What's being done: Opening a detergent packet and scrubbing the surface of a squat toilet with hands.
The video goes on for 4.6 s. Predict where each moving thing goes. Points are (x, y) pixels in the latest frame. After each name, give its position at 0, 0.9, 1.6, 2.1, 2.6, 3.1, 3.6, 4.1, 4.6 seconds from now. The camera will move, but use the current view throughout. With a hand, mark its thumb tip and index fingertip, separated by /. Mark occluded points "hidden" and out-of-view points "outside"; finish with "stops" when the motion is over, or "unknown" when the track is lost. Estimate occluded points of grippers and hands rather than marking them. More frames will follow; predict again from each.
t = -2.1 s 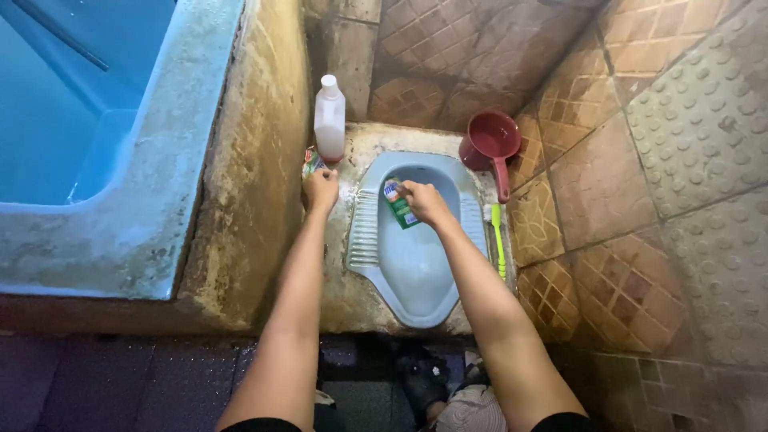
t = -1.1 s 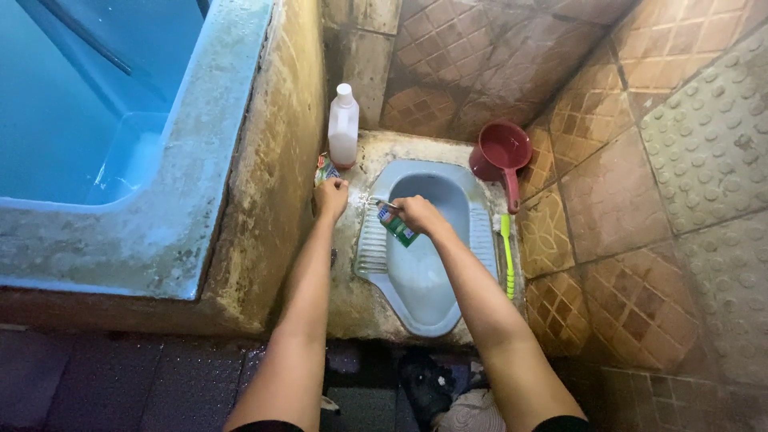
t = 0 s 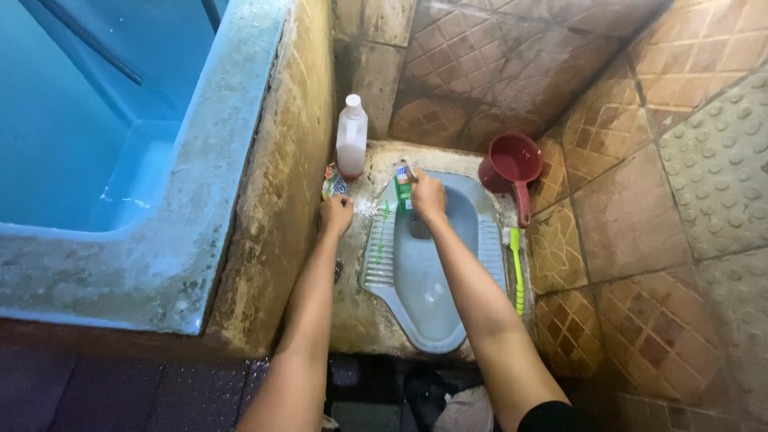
small green detergent packet: (404, 188) (494, 180) (519, 241) (522, 237) (508, 259) (425, 208) (407, 247) (423, 301) (440, 280)
left hand: (351, 201)/(351, 203) (359, 205)/(358, 207) (374, 207)/(370, 209) (363, 211)/(361, 212) (367, 210)/(364, 212) (356, 212)/(353, 214) (356, 213)/(354, 214) (360, 211)/(357, 213) (363, 212)/(360, 212)
right hand: (413, 177)/(408, 180) (508, 168)/(503, 170) (533, 232)/(526, 227) (538, 228)/(531, 225) (515, 247)/(515, 253) (424, 193)/(423, 191) (405, 239)/(404, 236) (417, 293)/(415, 290) (441, 270)/(436, 262)

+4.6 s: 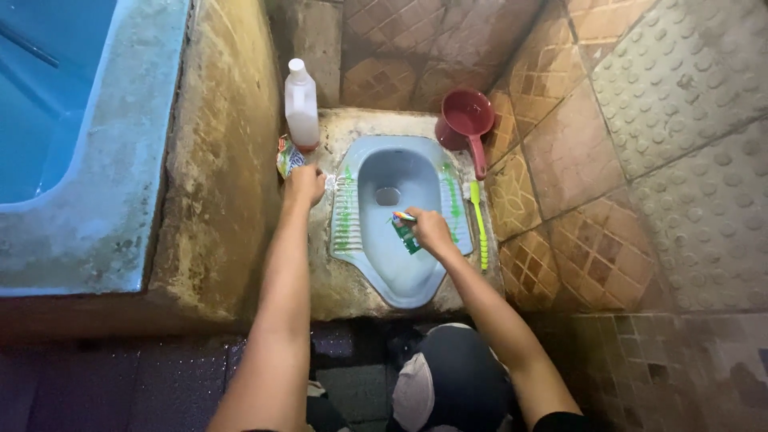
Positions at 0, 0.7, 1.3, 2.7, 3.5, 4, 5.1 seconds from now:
small green detergent packet: (407, 234) (418, 207) (441, 241) (320, 162) (327, 154) (309, 161) (313, 168)
left hand: (322, 176)/(320, 177) (322, 177)/(319, 177) (326, 177)/(323, 177) (318, 206)/(317, 205) (321, 195)/(321, 196) (311, 169)/(299, 169) (339, 164)/(332, 166)
right hand: (407, 224)/(401, 218) (429, 199)/(419, 193) (452, 234)/(444, 226) (318, 148)/(324, 151) (331, 143)/(332, 145) (315, 154)/(318, 158) (315, 101)/(323, 100)

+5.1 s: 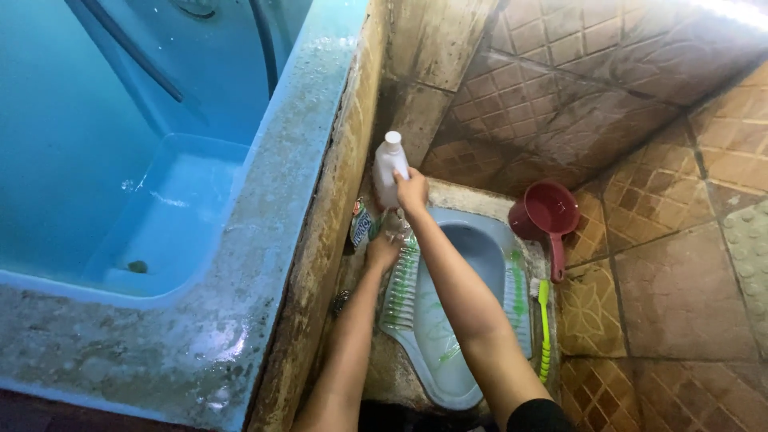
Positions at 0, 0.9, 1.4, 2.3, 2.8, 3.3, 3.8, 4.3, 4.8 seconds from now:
white plastic bottle: (390, 174) (469, 294) (467, 296) (461, 305) (463, 301) (461, 290) (460, 279) (468, 248) (465, 252)
white bottle cap: (392, 139) (444, 266) (415, 237) (380, 237) (378, 238) stops
left hand: (403, 235)/(394, 234) (438, 270)/(447, 253) (419, 239)/(411, 222) (387, 239)/(374, 229) (386, 240)/(372, 230) (385, 243)/(374, 234) stops
right hand: (394, 171)/(401, 170) (478, 283)/(475, 270) (458, 278)/(464, 270) (418, 293)/(429, 285) (418, 290)/(426, 284) (417, 284)/(422, 279) (417, 268)/(422, 265) (425, 235)/(424, 236) (419, 241)/(421, 241)

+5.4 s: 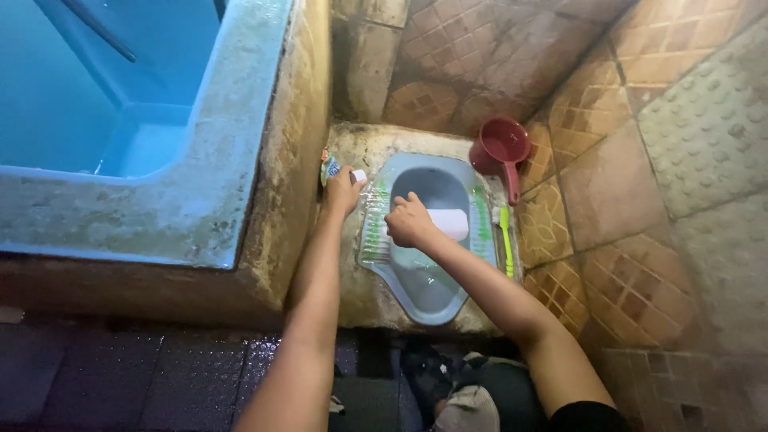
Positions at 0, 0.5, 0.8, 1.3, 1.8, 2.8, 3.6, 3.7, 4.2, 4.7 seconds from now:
white plastic bottle: (432, 224) (490, 255) (513, 236) (514, 224) (518, 246) (432, 185) (419, 180) (414, 180) (416, 186) (403, 169)
white bottle cap: (359, 176) (369, 177) (374, 177) (380, 177) (381, 177) (409, 147) (392, 147) (386, 147) (392, 155) (385, 136)
left hand: (365, 181)/(354, 174) (374, 182)/(362, 174) (380, 184)/(367, 178) (384, 185)/(373, 177) (386, 185)/(375, 178) (410, 145)/(404, 141) (402, 148)/(387, 145) (397, 144)/(378, 151) (394, 158)/(403, 146) (389, 148)/(384, 119)
right hand: (389, 234)/(393, 225) (478, 219)/(489, 219) (504, 200)/(517, 195) (508, 184)/(516, 180) (505, 205)/(518, 204) (433, 166)/(436, 162) (416, 164)/(419, 159) (410, 167)/(415, 161) (412, 166)/(416, 161) (407, 154)/(409, 148)

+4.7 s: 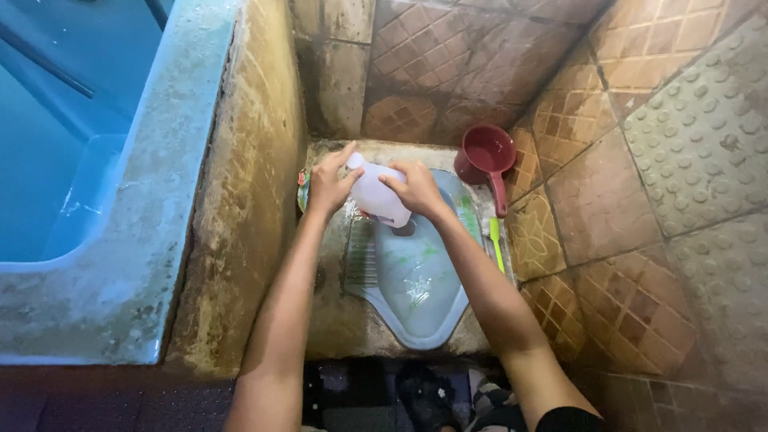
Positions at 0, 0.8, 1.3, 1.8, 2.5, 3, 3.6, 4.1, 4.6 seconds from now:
white plastic bottle: (379, 192) (331, 147) stops
white bottle cap: (355, 161) (323, 112) (317, 108) stops
steel wool scrubber: (319, 280) hidden hidden (343, 250) (360, 266) (358, 272) (357, 256) (340, 271) (354, 217)
left hand: (362, 171)/(354, 141) (324, 183)/(320, 167) (317, 188)/(316, 174) (325, 210)/(321, 195) (350, 305)/(334, 277) (350, 317)/(335, 277) (348, 316)/(334, 277) (340, 299)/(329, 277) (368, 301)/(333, 274)
right hand: (381, 177)/(384, 170) (337, 145)/(343, 136) (347, 210)/(355, 194) (354, 250)/(358, 247) (366, 272)/(355, 257) (374, 280)/(358, 272) (367, 259)/(358, 253) (356, 279)/(346, 275) (365, 227)/(361, 224)

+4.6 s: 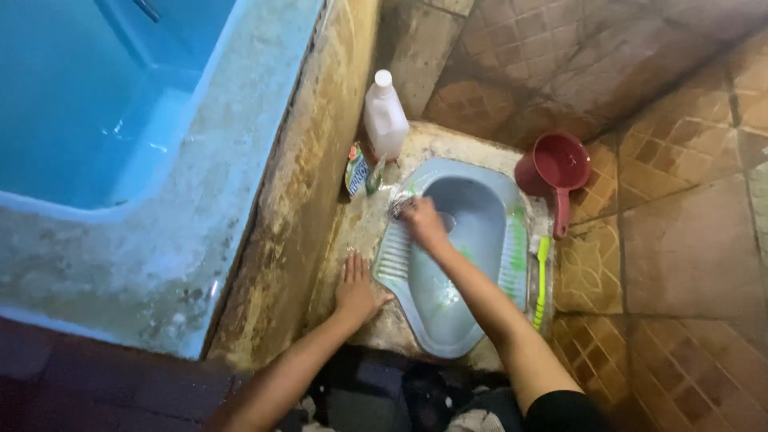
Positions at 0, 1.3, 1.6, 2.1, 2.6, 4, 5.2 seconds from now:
steel wool scrubber: (402, 208) (401, 192) (417, 186) (398, 205) (399, 205) (394, 212) (413, 198)
left hand: (394, 297)/(364, 260) (373, 245)/(376, 214) (370, 240)/(376, 211) (370, 243)/(376, 210) (368, 243)/(376, 210) (368, 238)/(377, 207) (368, 235)/(379, 208)
right hand: (406, 217)/(402, 213) (407, 199)/(403, 193) (422, 195)/(418, 189) (402, 210)/(397, 208) (404, 215)/(400, 210) (399, 219)/(395, 215) (408, 202)/(409, 199)

